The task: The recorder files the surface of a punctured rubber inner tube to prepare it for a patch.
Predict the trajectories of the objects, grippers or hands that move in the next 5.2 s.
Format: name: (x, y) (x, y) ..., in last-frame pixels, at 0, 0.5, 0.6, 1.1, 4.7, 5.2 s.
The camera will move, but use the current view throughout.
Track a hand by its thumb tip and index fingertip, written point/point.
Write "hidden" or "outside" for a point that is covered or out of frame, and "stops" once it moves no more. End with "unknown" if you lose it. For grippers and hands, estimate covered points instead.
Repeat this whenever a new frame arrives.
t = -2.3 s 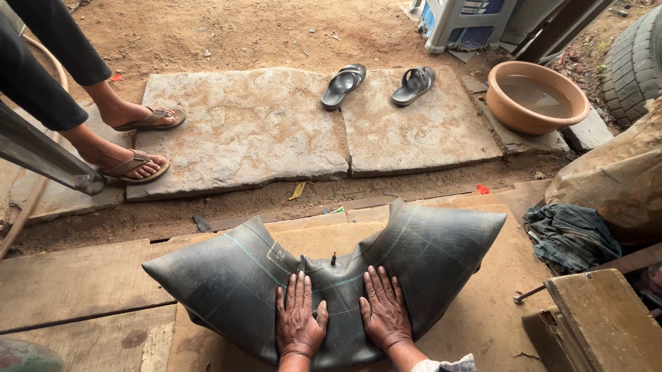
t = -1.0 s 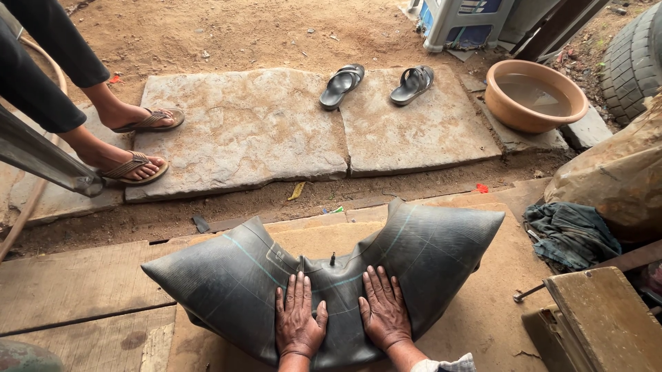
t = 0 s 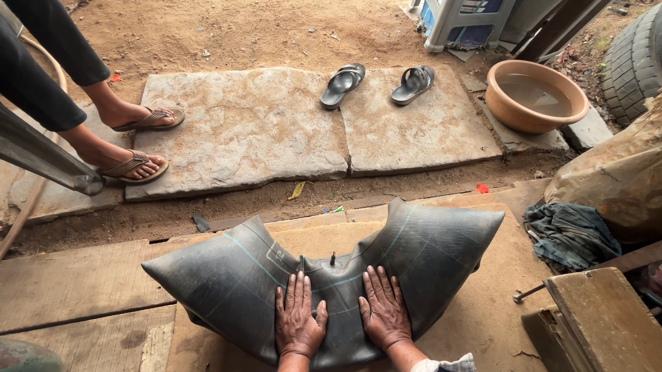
black rubber inner tube: (339, 303) (339, 303) (338, 303) (340, 304) (356, 370) (356, 370)
left hand: (322, 301)/(304, 276) (322, 302)/(304, 277) (322, 302)/(304, 277) (323, 303)/(304, 277) outside outside

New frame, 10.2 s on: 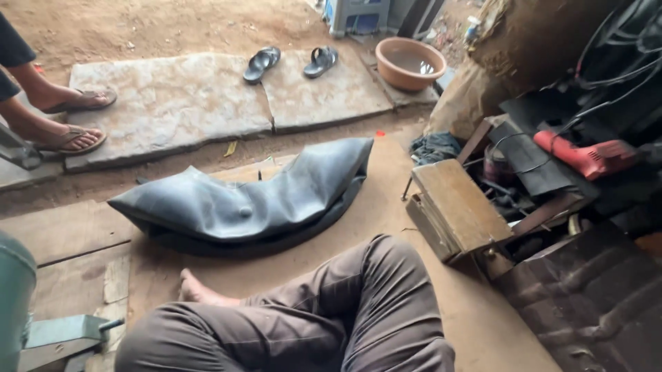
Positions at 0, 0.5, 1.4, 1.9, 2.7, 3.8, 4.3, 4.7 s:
black rubber inner tube: (257, 209) (257, 209) (252, 195) (266, 203) (277, 185) (219, 69) (285, 193) (289, 208)

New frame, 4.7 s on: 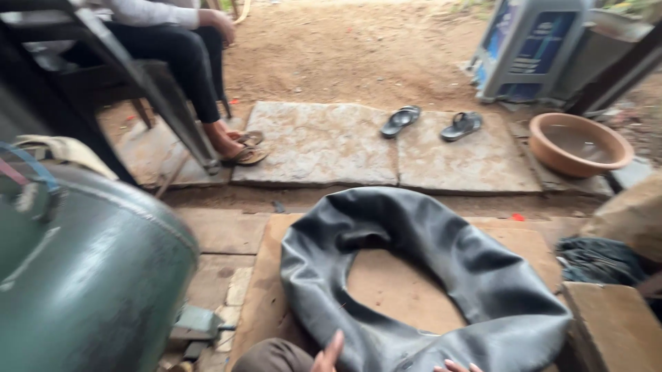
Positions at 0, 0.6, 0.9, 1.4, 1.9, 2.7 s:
black rubber inner tube: (415, 294) (413, 317) (417, 307) (414, 304) (392, 287) (390, 287)

